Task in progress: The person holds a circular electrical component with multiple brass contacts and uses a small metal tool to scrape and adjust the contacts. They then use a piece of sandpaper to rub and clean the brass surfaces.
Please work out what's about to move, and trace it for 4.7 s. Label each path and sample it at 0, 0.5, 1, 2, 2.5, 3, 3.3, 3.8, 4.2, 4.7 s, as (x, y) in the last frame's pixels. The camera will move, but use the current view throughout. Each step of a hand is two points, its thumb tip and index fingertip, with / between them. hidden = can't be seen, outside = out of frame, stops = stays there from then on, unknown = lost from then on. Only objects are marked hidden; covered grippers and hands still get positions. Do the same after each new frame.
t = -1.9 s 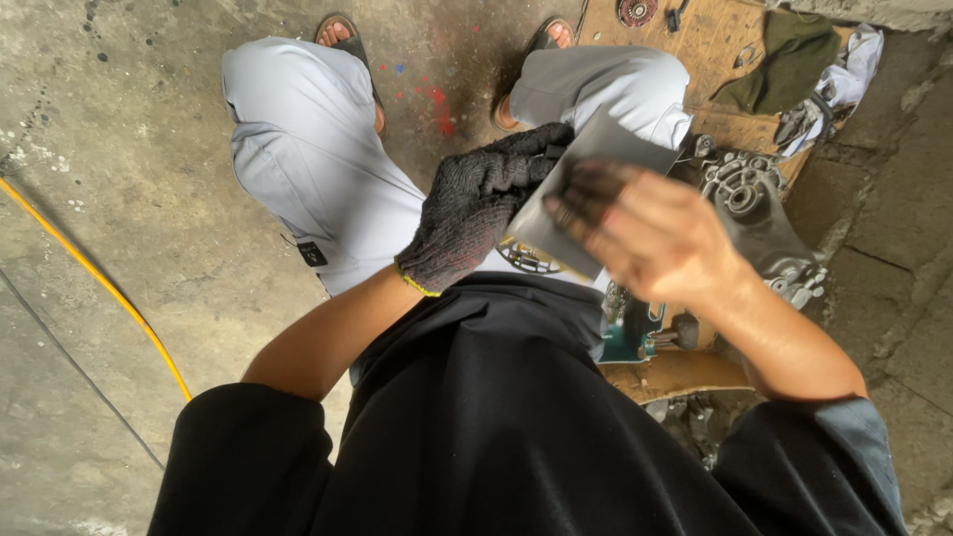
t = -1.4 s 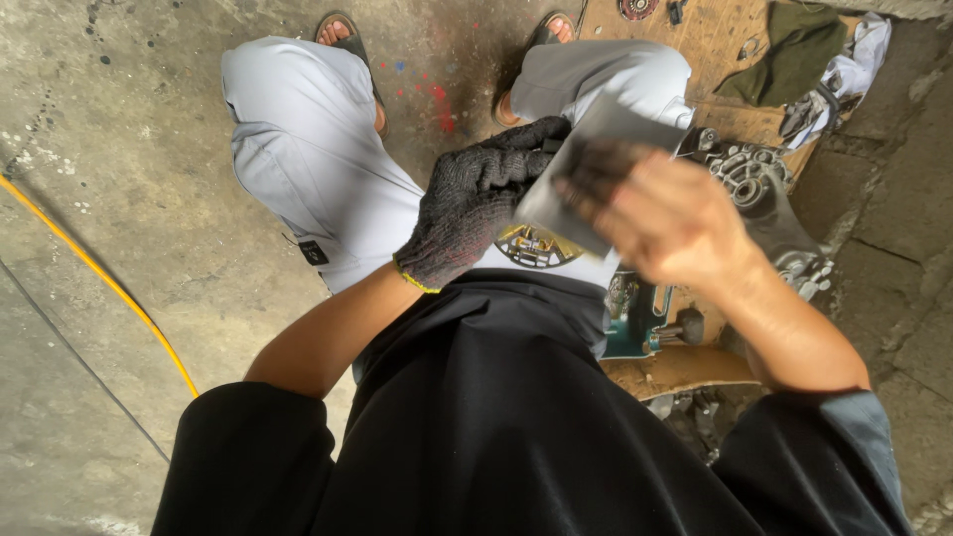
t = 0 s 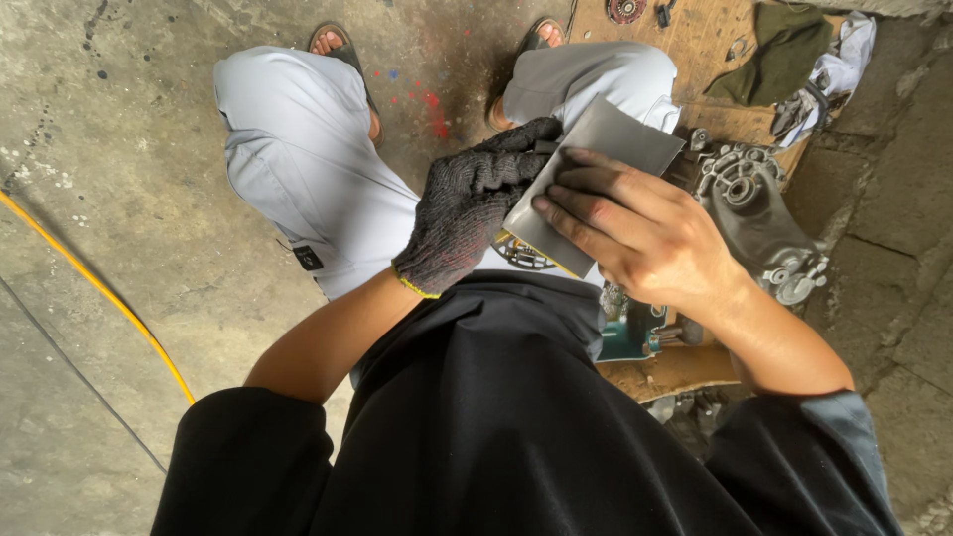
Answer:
gray folded sandpaper: (593, 186) (607, 155) (724, 80) (705, 144) (618, 169) (591, 186) (610, 157) (585, 184) (590, 181) (606, 156)
left hand: (519, 189)/(547, 137) (519, 195)/(550, 139) (535, 206)/(555, 169) (549, 219)/(562, 179) (528, 202)/(562, 134) (527, 182)/(552, 129) (523, 182)/(552, 139) (521, 184)/(546, 150) (522, 195)/(550, 153) (518, 196)/(552, 156)
right hand: (572, 212)/(546, 184) (572, 207)/(544, 177) (692, 109)/(666, 97) (657, 167)/(668, 144) (573, 220)/(563, 192) (561, 213)/(550, 199) (555, 211)/(549, 193) (567, 207)/(550, 190) (567, 202)/(551, 186) (571, 200)/(551, 184)

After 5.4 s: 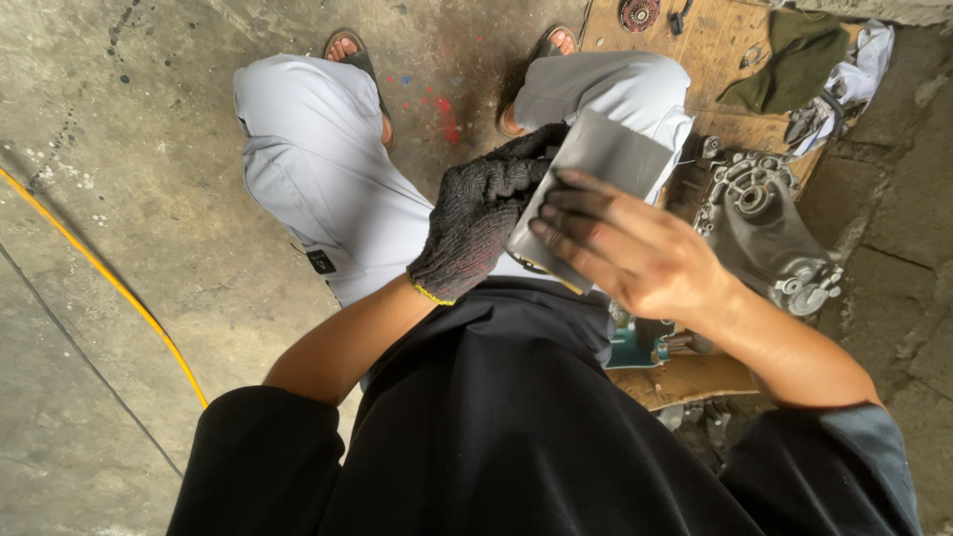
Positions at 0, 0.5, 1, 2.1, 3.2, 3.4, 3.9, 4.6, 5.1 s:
gray folded sandpaper: (588, 199) (601, 189) (581, 216) (607, 215) (569, 233) (567, 237) (559, 255) (571, 232) (554, 264)
round plate with brass contacts: (545, 229) (546, 227) hidden (546, 223) hidden hidden (546, 212) stops
left hand: (529, 191)/(555, 147) (533, 190)/(560, 151) (531, 186)/(552, 152) (541, 199)/(563, 165) (529, 189)/(553, 156) (527, 188)/(549, 149) (525, 192)/(546, 161) (521, 192)/(538, 172) (519, 188)/(537, 166)
right hand: (558, 216)/(550, 211) (593, 224)/(568, 176) (586, 240)/(551, 207) (610, 224)/(589, 190) (583, 245)/(549, 213) (572, 253)/(544, 218) (566, 252)/(548, 215) (564, 247)/(546, 218) (572, 254)/(551, 219)

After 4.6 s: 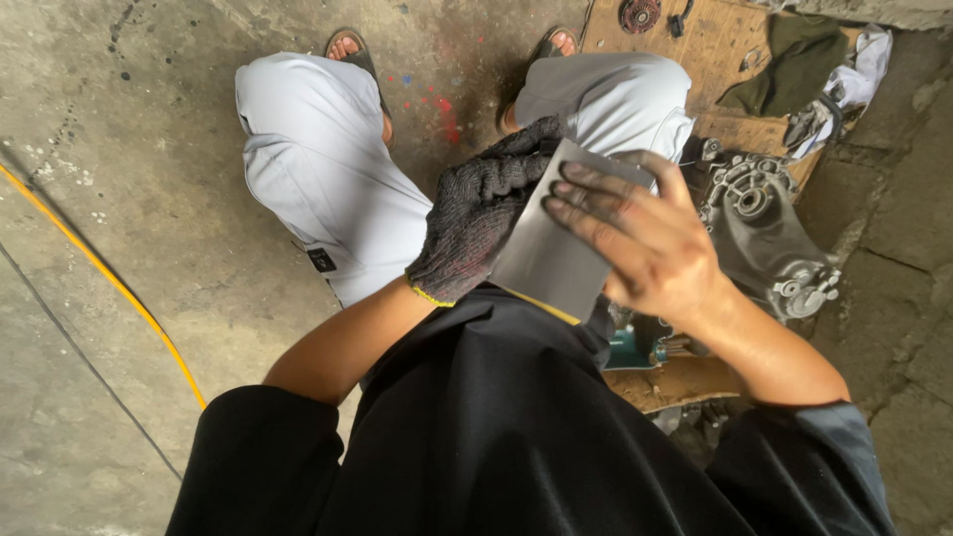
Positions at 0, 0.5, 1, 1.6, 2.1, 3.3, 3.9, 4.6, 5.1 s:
gray folded sandpaper: (572, 231) (554, 263) (572, 230) (606, 208) (606, 182) (592, 193) (595, 188) (607, 180) (581, 209)
left hand: (522, 191)/(539, 171) (520, 187)/(537, 166) (522, 184)/(547, 155) (542, 189)/(562, 154) (527, 190)/(564, 151) (524, 189)/(559, 152) stops
right hand: (564, 246)/(547, 217) (572, 252)/(551, 218) (568, 248)/(552, 212) (627, 193)/(602, 166) (599, 211)/(570, 195) (584, 204)/(562, 190) (580, 205)/(560, 194) (577, 216)/(559, 200) (566, 218)/(543, 208)

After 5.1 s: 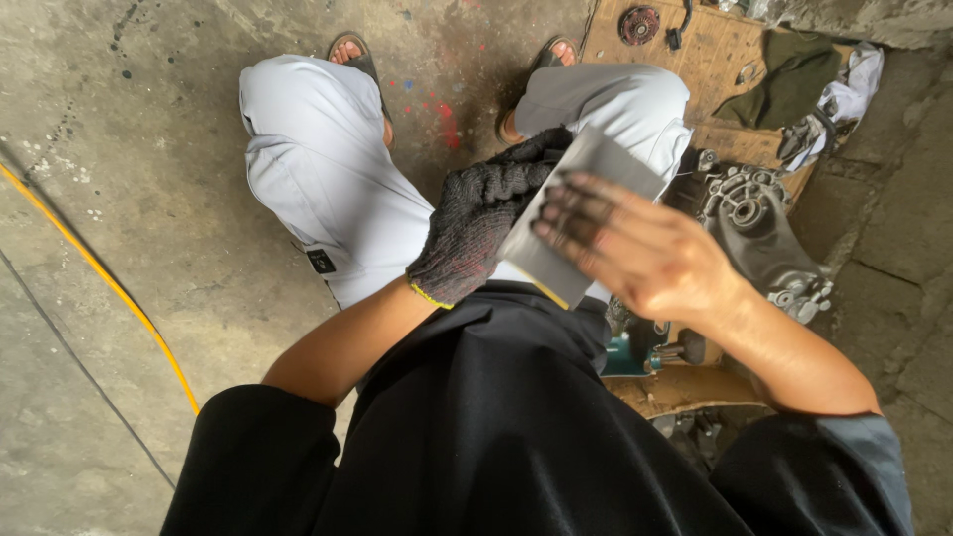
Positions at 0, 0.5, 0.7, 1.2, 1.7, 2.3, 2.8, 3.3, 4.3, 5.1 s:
gray folded sandpaper: (581, 216) (589, 208) (604, 193) (620, 191) (640, 168) (635, 169) (629, 180) (632, 173) (637, 166) (668, 146)
round plate with brass contacts: (545, 229) (544, 229) (544, 227) (552, 232) (557, 231) (557, 228) (558, 225) (562, 228) stops
left hand: (529, 193)/(556, 156) (523, 198)/(554, 157) (527, 192)/(565, 160) (533, 212)/(568, 164) (538, 214)/(561, 165) (542, 216)/(563, 167) (542, 216)/(575, 171) (546, 206)/(574, 159) (538, 220)/(570, 148) (554, 212)/(575, 175)
right hand: (566, 225)/(543, 214) (578, 227)/(550, 209) (589, 240)/(548, 214) (587, 215)/(563, 203) (588, 212)/(565, 195) (590, 213)/(566, 193) (592, 218)/(570, 195) (595, 218)/(568, 188) (586, 208)/(557, 193) (646, 174)/(621, 161)

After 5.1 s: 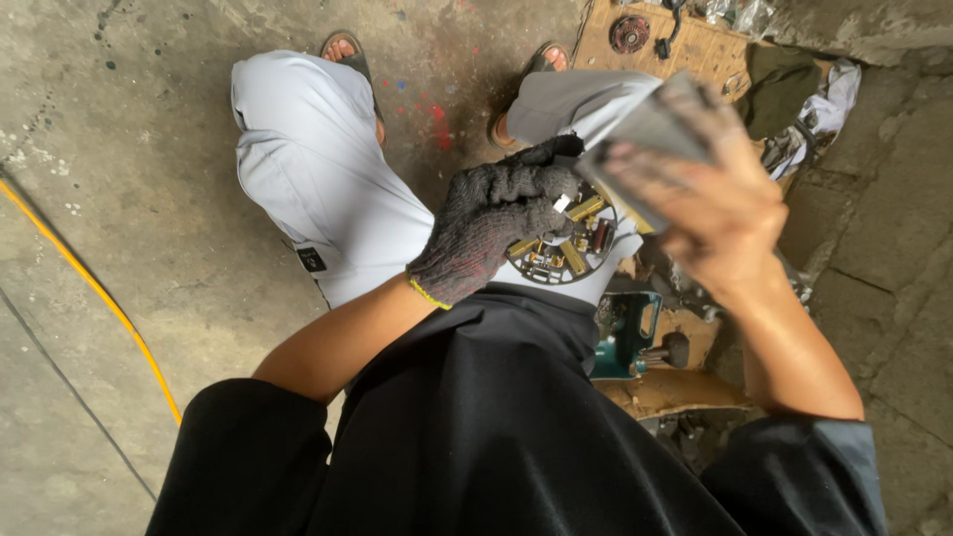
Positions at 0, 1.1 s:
gray folded sandpaper: (661, 152) (620, 194)
left hand: (548, 214)/(569, 178) (525, 238)/(569, 170)
right hand: (640, 178)/(615, 165) (584, 239)/(570, 213)

